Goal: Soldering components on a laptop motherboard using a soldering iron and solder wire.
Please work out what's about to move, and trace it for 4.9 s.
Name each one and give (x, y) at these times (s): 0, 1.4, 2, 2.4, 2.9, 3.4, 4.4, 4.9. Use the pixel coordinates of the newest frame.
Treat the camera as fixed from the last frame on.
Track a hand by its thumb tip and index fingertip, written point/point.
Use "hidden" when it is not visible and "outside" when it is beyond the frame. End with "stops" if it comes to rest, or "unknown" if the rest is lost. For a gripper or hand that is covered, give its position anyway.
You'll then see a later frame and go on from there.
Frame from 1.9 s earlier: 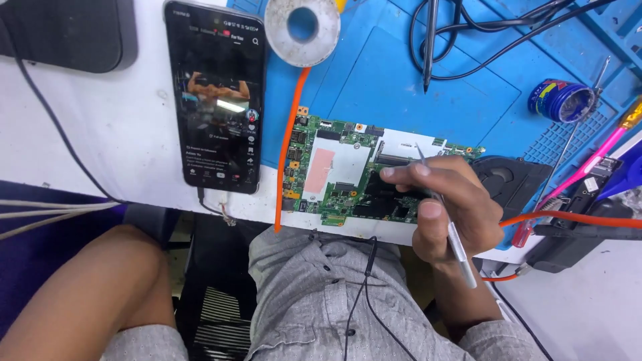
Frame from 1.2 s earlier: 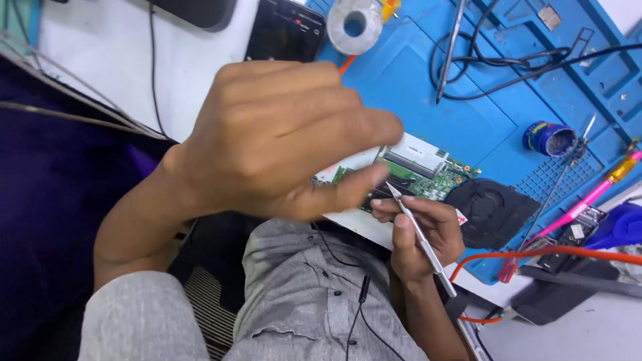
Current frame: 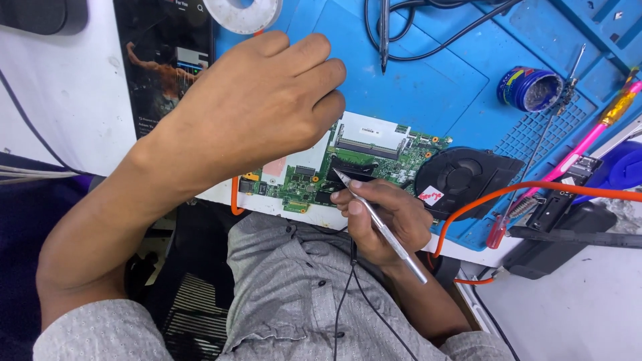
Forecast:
left hand: (308, 84)/(299, 115) (307, 87)/(314, 97) (326, 60)/(300, 118) (345, 60)/(325, 100) (336, 58)/(315, 102) (351, 67)/(329, 101) unknown

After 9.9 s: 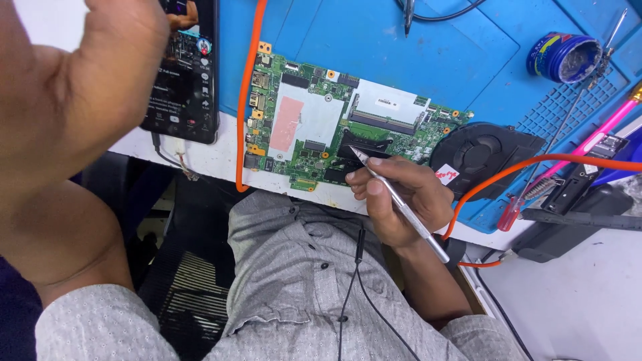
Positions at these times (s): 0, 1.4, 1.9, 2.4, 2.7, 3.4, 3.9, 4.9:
silver craft knife: (399, 203) (342, 192) (338, 182) stops
left hand: (108, 26)/outside (268, 165)/(270, 167) (264, 166)/(271, 166) (271, 168)/(269, 164) (275, 166)/(271, 164) stops
right hand: (374, 183)/(377, 164) (320, 172)/(320, 161) (317, 166)/(320, 155) (318, 166)/(320, 155) (317, 166)/(320, 154) stops

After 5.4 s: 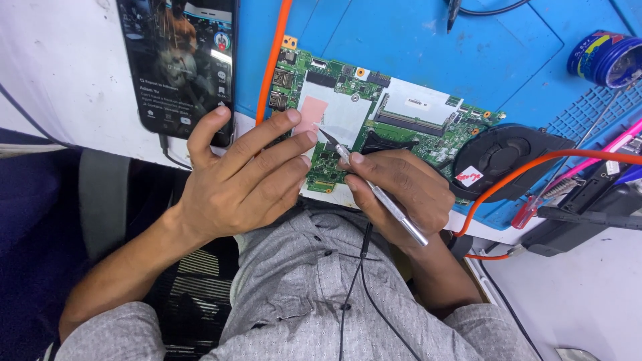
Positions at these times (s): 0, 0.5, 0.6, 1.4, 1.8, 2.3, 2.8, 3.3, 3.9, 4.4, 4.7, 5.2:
left hand: (303, 170)/(306, 164) (304, 167)/(306, 165) (303, 167)/(305, 165) (303, 162)/(303, 162) (305, 161)/(301, 164) (304, 177)/(304, 179) (302, 164)/(301, 172) (302, 164)/(301, 168) (304, 169)/(302, 179) (310, 185)/(304, 189) (309, 173)/(304, 181) (312, 178)/(305, 181)

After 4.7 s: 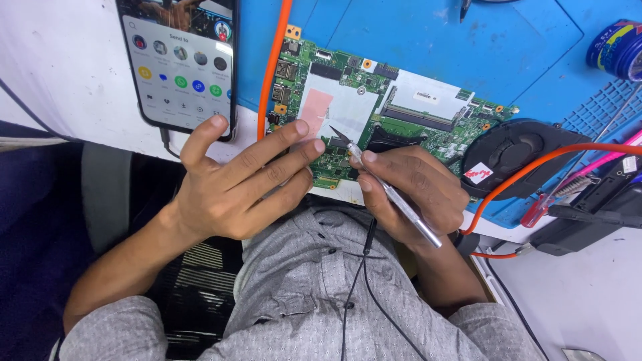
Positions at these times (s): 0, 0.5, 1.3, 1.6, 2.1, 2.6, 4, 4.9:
silver craft knife: (384, 186) (384, 186) (386, 186) (391, 189) (391, 188) (392, 188) (397, 193) (398, 195)
left hand: (313, 169)/(308, 177) (316, 174)/(309, 177) (326, 181)/(308, 151) (324, 185)/(306, 162) (319, 175)/(310, 149) (320, 179)/(309, 157) (328, 195)/(305, 166) (326, 198)/(305, 172)
right hand: (363, 172)/(366, 158) (363, 173)/(366, 159) (366, 174)/(369, 158) (370, 177)/(372, 160) (371, 176)/(373, 159) (371, 178)/(373, 161) (373, 181)/(377, 165) (376, 183)/(378, 169)

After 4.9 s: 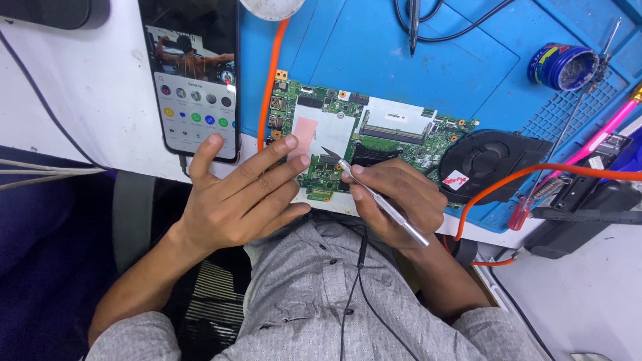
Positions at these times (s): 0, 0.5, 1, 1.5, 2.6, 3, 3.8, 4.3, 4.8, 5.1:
silver craft knife: (375, 196) (375, 197) (378, 199) (383, 204) (384, 204) (382, 203) (381, 204) (381, 205) (412, 229) (386, 268)
left hand: (315, 203)/(297, 182) (314, 204)/(296, 189) (313, 195)/(296, 182) (315, 192)/(297, 174) (312, 194)/(294, 186) (312, 187)/(295, 173) (312, 193)/(295, 186) (311, 190)/(293, 188) (294, 230)/(279, 223) (245, 264)/(228, 247)
right hand: (355, 186)/(356, 174) (356, 186)/(357, 174) (358, 190)/(358, 177) (359, 194)/(361, 180) (360, 193)/(360, 179) (357, 193)/(359, 179) (358, 194)/(360, 179) (356, 194)/(358, 180) (401, 233)/(394, 208) (387, 287)/(349, 253)

